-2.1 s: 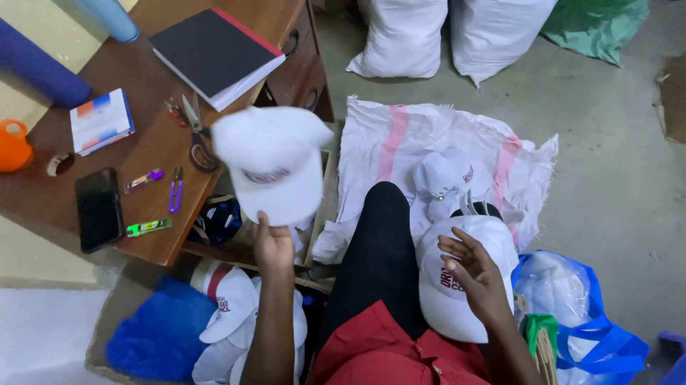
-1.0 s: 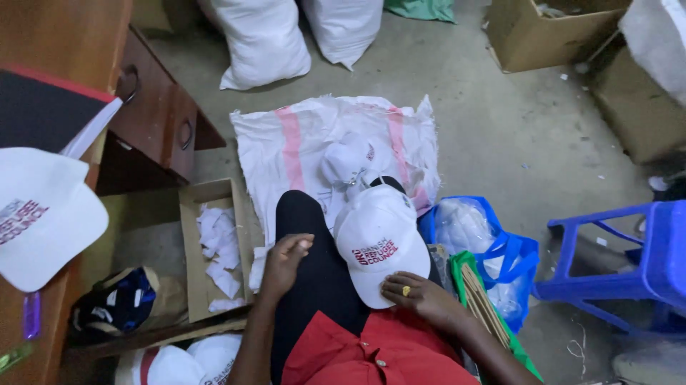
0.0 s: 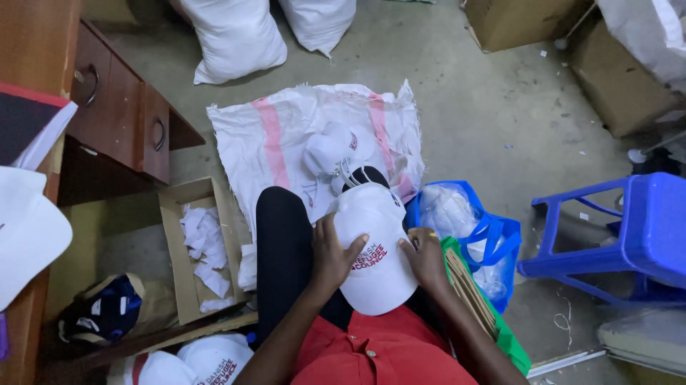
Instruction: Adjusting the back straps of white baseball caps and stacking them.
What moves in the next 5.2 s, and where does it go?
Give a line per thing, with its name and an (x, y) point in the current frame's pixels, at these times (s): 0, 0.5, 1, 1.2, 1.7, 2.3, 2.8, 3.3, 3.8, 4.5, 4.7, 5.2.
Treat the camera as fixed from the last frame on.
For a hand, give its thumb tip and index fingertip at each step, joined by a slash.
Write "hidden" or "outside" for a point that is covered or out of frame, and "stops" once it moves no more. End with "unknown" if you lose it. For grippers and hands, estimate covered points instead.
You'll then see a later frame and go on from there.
white baseball cap with Swedish flag: (372, 248) (348, 251) (331, 253) (326, 250) (328, 253) (327, 245) (325, 243) (322, 243) (320, 244) (318, 246) (320, 244) (317, 249)
purple thread snips: (3, 335) (3, 335) (3, 335) (3, 335) (10, 323) (179, 295) (338, 268) (337, 271) (334, 266) (328, 275) stops
left hand: (366, 236)/(339, 212) (317, 278)/(308, 232) (240, 269)/(236, 251) (98, 315)/(82, 303) (20, 329)/(17, 323) (271, 283)/(265, 253) (344, 281)/(333, 254) (341, 281)/(330, 254) (339, 279)/(330, 254) (324, 286)/(326, 255) (322, 285)/(325, 257) (322, 288)/(326, 264)
right hand: (401, 242)/(406, 244) (377, 256)/(371, 237) (346, 252)/(372, 203) (355, 244)/(346, 227) (363, 234)/(360, 240) (377, 236)/(367, 252) (372, 256)/(366, 273) (368, 258)/(363, 277) (364, 265)/(360, 278) (357, 264)/(359, 257) (357, 264)/(359, 258) (354, 270)/(356, 263)

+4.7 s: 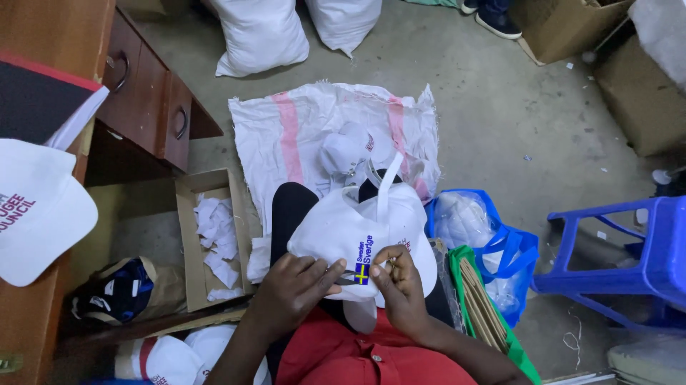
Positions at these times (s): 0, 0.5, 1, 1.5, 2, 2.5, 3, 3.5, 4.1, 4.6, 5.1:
right hand: (373, 269)/(375, 262) (369, 274)/(371, 268) (368, 277)/(371, 273) (370, 280)/(374, 252) (372, 278)/(370, 240) (368, 283)/(374, 240) (366, 284)/(377, 237) (370, 277)/(378, 236) (369, 279)/(376, 239) (368, 278)/(372, 241) (367, 278)/(370, 242)

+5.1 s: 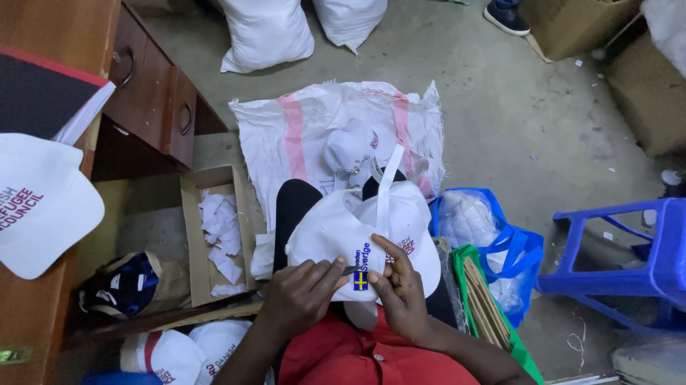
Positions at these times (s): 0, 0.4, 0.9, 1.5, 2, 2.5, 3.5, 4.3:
white baseball cap with Swedish flag: (337, 248) (339, 247) (339, 249) (338, 252) (336, 251) (321, 241) (355, 252) (381, 246)
purple thread snips: (349, 271) (354, 268) (357, 263) (357, 264) (333, 258) (313, 257) (278, 256) (28, 293)
left hand: (342, 278)/(338, 257) (346, 277)/(340, 257) (351, 274)/(341, 248) (346, 277)/(341, 248) (331, 269)/(326, 245) (317, 277)/(328, 251) (293, 247)/(297, 219) (84, 284)/(45, 285)
right hand: (371, 274)/(374, 238) (372, 276)/(377, 237) (370, 278)/(389, 228) (370, 279)/(383, 231) (367, 279)/(380, 232) (359, 270)/(358, 222) (389, 224)/(374, 223) (398, 247)/(396, 232)

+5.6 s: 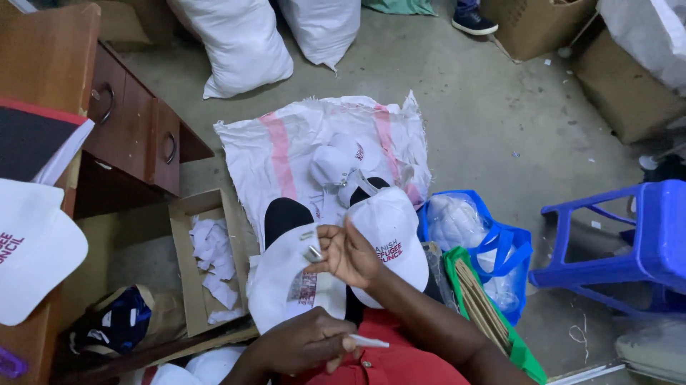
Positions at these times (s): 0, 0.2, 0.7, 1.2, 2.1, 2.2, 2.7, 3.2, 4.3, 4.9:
white baseball cap with Swedish flag: (298, 283) (288, 280) (289, 245) (289, 240) (291, 240) (291, 241) (289, 242) (289, 246) (294, 247) (283, 253)
left hand: (353, 336)/(341, 361) (334, 327)/(335, 333) (279, 288)/(281, 275) (307, 288)/(296, 272) (296, 294)/(297, 296) (297, 291)/(299, 291) (302, 289)/(303, 296) (303, 291)/(303, 295) (301, 297)/(304, 295) (307, 299)/(309, 293)
right hand: (350, 223)/(315, 238) (316, 265)/(305, 255) (310, 273)/(299, 256) (310, 273)/(307, 259) (319, 269)/(309, 250) (319, 269)/(308, 251) (314, 273)/(306, 252) (309, 278)/(306, 260) (316, 279)/(312, 259) (308, 290)/(304, 275)

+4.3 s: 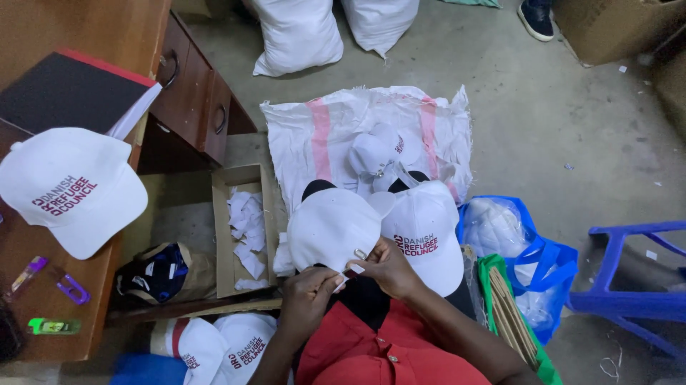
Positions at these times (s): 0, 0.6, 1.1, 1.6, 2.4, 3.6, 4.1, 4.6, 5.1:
white baseball cap with Swedish flag: (336, 230) (325, 235) (324, 233) (320, 235) (326, 229) (325, 234) (347, 302) (323, 233) (309, 279)
left hand: (338, 279)/(341, 278) (345, 283)/(348, 277) (330, 274)/(327, 283) (322, 278)/(312, 286) (332, 263)/(330, 273) (348, 274)/(338, 255) (301, 234)/(312, 210) (272, 236)/(269, 239) (340, 307)/(327, 278)
right hand: (353, 265)/(351, 245) (344, 274)/(342, 259) (349, 271)/(337, 245) (339, 280)/(336, 263) (338, 276)/(339, 256) (352, 254)/(349, 222) (364, 297)/(359, 297) (389, 242)/(398, 212) (344, 317)/(344, 314)

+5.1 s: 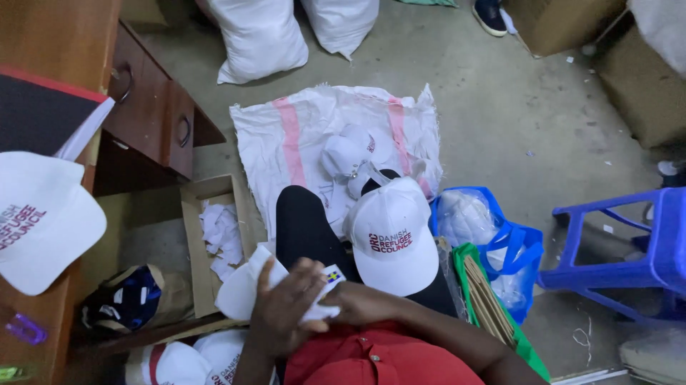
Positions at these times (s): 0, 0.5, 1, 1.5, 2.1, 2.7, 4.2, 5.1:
white baseball cap with Swedish flag: (281, 289) (242, 357) (224, 355) stops
white baseball cap with Swedish flag: (392, 235) (392, 235) (389, 232) (386, 240) (371, 243) (322, 263) (332, 271) (356, 285)
purple thread snips: (24, 327) (24, 327) (24, 327) (24, 327) (24, 327) (24, 327) outside (194, 268)
left hand: (318, 314)/(303, 286) (252, 328)/(246, 330) (381, 205)/(369, 183) (357, 205)/(359, 197) (323, 221)/(328, 215) (264, 244)/(266, 233) (52, 333)/(42, 324) (195, 293)/(196, 259)
right hand: (324, 323)/(324, 320) (392, 253)/(408, 220) (399, 247)/(395, 241) (420, 231)/(430, 229) (405, 235)/(389, 232) (437, 238)/(446, 233) (374, 239)/(368, 225) (368, 271)/(354, 268)

